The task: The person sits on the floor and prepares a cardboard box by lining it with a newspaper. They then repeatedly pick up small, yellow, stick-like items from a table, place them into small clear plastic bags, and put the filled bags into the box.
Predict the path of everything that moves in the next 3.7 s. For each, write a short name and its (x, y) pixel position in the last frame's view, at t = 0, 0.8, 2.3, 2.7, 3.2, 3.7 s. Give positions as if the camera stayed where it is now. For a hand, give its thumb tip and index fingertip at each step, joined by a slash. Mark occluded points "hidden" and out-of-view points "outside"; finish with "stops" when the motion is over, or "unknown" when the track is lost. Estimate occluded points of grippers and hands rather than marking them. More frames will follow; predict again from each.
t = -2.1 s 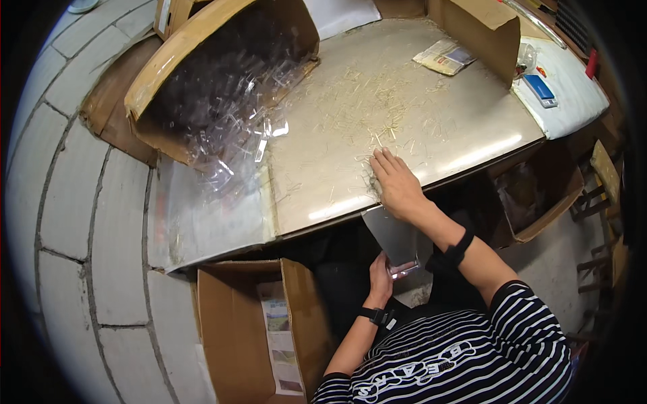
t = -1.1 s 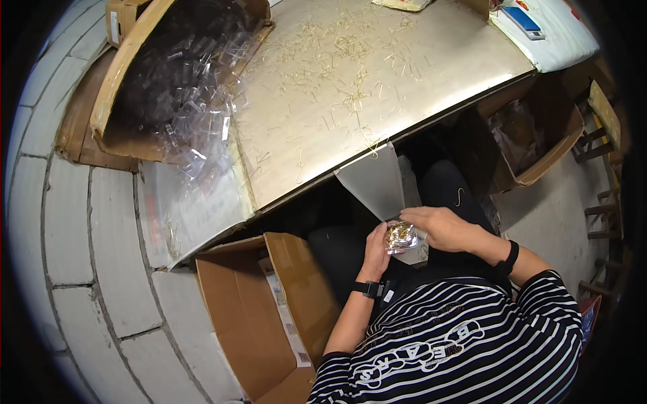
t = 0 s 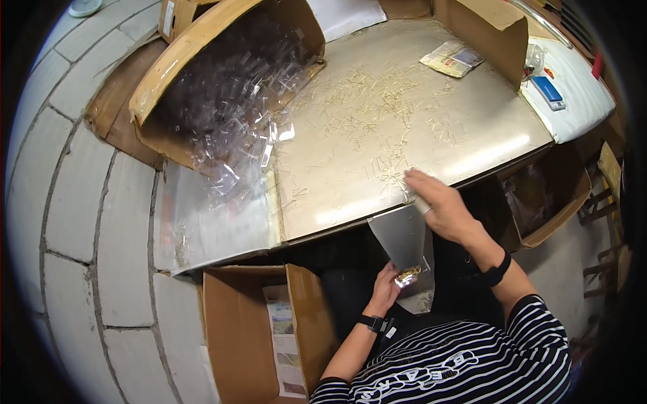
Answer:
small clear plastic box: (408, 276) (413, 277) (386, 287) (400, 283) (382, 279) (379, 276)
left hand: (397, 269)/(403, 260) (396, 261)/(410, 259) (367, 283)/(381, 273) (387, 284)/(392, 264) (380, 273)/(381, 260) (360, 276)/(373, 259)
right hand: (415, 198)/(408, 178) (418, 214)/(407, 192) (412, 221)/(399, 200) (399, 266)/(394, 259) (401, 284)/(387, 271) (393, 295)/(377, 271)

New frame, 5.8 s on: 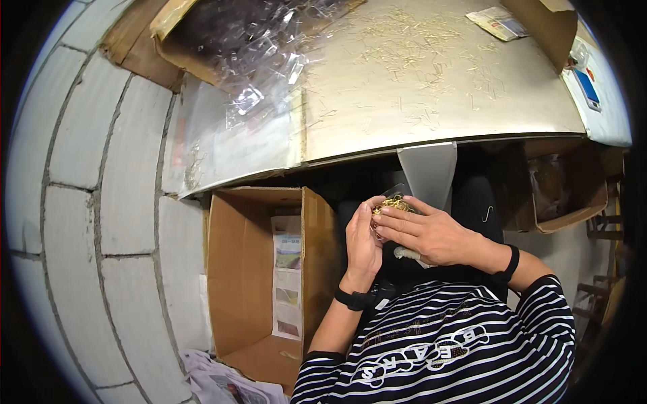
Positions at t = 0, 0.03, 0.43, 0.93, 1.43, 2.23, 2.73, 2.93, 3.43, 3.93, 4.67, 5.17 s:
small clear plastic box: (390, 213) (388, 213) (364, 217) (248, 223) (325, 222) (336, 220) hidden hidden hidden hidden hidden hidden
small clear plastic box: hidden hidden hidden hidden hidden hidden hidden hidden (355, 162) (413, 227) (425, 227) (417, 232)
loose pile of small gold hooks: (409, 40) (409, 40) (409, 40) (409, 40) (409, 40) (409, 40) (409, 40) (411, 44) (427, 94) (395, 105) (419, 26) (419, 26)
left hand: (363, 205)/(382, 199) (361, 205)/(381, 200) (339, 205)/(359, 199) (233, 218)/(242, 215) (313, 214)/(320, 218) (324, 229)/(321, 222) (259, 157)/(261, 160) (293, 127)/(283, 138) (336, 141)/(339, 139) (395, 207)/(405, 208) (410, 204)/(423, 206) (409, 210)/(418, 212)
right hand: (401, 252)/(381, 230) (400, 253)/(379, 232) (383, 244)/(360, 216) (402, 186)/(388, 155) (426, 150)/(408, 124) (409, 187)/(383, 167) (379, 79)/(377, 57) (382, 62)/(387, 44) (491, 85)/(504, 71) (396, 107)/(394, 84) (476, 188)/(471, 169) (428, 227)/(419, 218)

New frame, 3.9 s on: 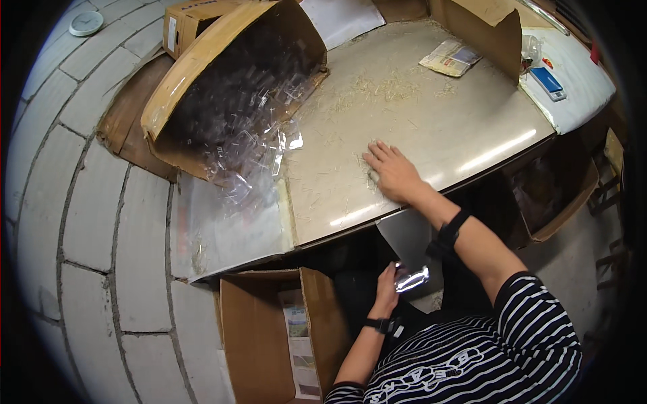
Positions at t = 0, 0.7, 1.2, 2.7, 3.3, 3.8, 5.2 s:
small clear plastic box: (411, 279) (422, 276) (414, 284) (414, 279) (420, 273) (426, 271) (414, 274)
loose pile of small gold hooks: (372, 174) (380, 91) stops
left hand: (391, 264)/(402, 263) (404, 259)/(417, 258) (404, 265)/(414, 264) (403, 265)/(412, 265) (405, 258)/(416, 257) (412, 260)/(422, 257) (393, 258)/(409, 256)
right hand: (373, 177)/(368, 154) (456, 234)/(448, 219) (421, 278)/(411, 272) (347, 218)/(334, 207) (363, 207)/(357, 185) (455, 250)/(445, 239) (419, 289)/(407, 271)

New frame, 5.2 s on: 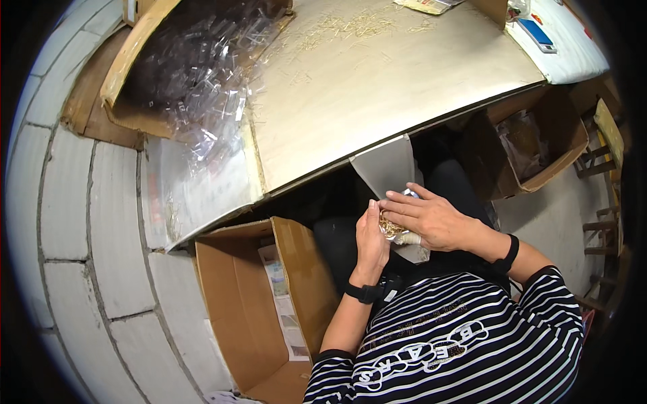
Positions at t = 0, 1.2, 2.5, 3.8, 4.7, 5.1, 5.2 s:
small clear plastic box: (396, 219) (389, 218) (389, 218) (361, 219) (304, 241) hidden hidden
left hand: (371, 202)/(389, 200) (371, 213)/(383, 198) (370, 210)/(386, 201) (346, 215)/(351, 205) (292, 240)/(295, 239) (310, 244)/(307, 240) (292, 250)/(288, 246)
right hand: (403, 236)/(388, 216) (400, 238)/(387, 214) (399, 233)/(391, 224) (408, 185)/(398, 175) (424, 138)/(410, 129) (405, 166)/(392, 155) (397, 162)/(383, 151)

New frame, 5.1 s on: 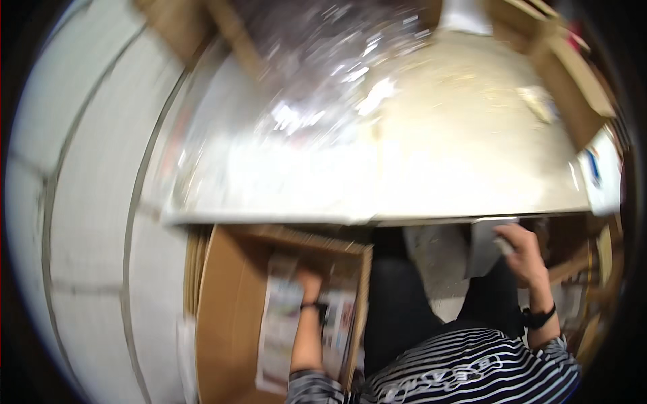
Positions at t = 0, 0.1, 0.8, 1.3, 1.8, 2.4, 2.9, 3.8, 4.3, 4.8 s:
small clear plastic box: hidden hidden (344, 113) (411, 162) (429, 250) (453, 284) (449, 285) (457, 298) (465, 286) (457, 285)
loose pile of small gold hooks: (472, 83) (472, 83) (463, 100) (495, 149) (483, 149) (480, 189) (446, 277) (453, 299) (459, 288) (454, 286)
left hand: (316, 270)/(313, 264) (300, 271)/(296, 264) (360, 147)/(355, 137) (404, 167)/(384, 159) (420, 240)/(413, 231) (444, 258)/(453, 259) (439, 269)/(449, 270) (453, 285)/(457, 283) (450, 267)/(459, 267) (452, 270)/(452, 269)
right hand: (503, 242)/(498, 228) (504, 236)/(499, 223) (440, 102)/(441, 85) (516, 136)/(519, 123) (479, 162)/(481, 139) (479, 198)/(483, 172) (520, 254)/(523, 238) (487, 283)/(484, 270) (482, 299)/(479, 279) (501, 274)/(501, 259)

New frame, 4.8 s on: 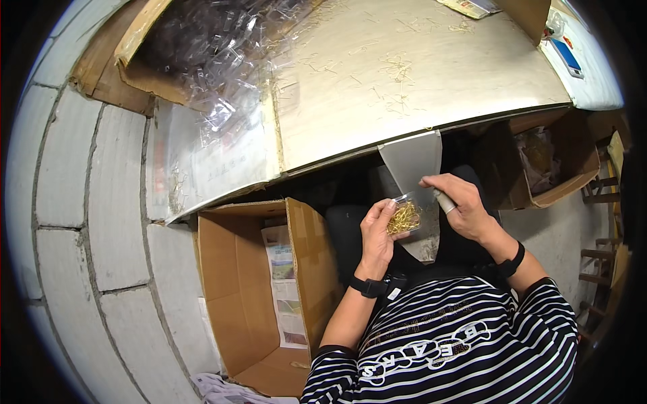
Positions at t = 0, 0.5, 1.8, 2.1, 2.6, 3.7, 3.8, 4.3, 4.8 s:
small clear plastic box: (403, 216) (389, 213) (418, 215) (421, 215) (418, 231) (417, 213) (414, 210) (405, 200) (401, 194)
loose pile of small gold hooks: (403, 218) (388, 215) (418, 215) (421, 214) (417, 232) (416, 215) (413, 212) (403, 202) (400, 191)
left hand: (390, 202)/(394, 201) (382, 210)/(383, 203) (396, 198)/(409, 197) (403, 196)/(417, 195) (408, 216)/(418, 218) (397, 199)/(410, 193) (394, 198)/(409, 190) (371, 198)/(402, 184) (368, 200)/(393, 181)
right hand: (441, 198)/(427, 182) (418, 230)/(399, 220) (382, 125)/(376, 100) (444, 178)/(430, 156) (453, 216)/(445, 204) (423, 197)/(415, 186) (424, 194)/(414, 182) (408, 220)/(410, 209) (396, 222)/(398, 214)

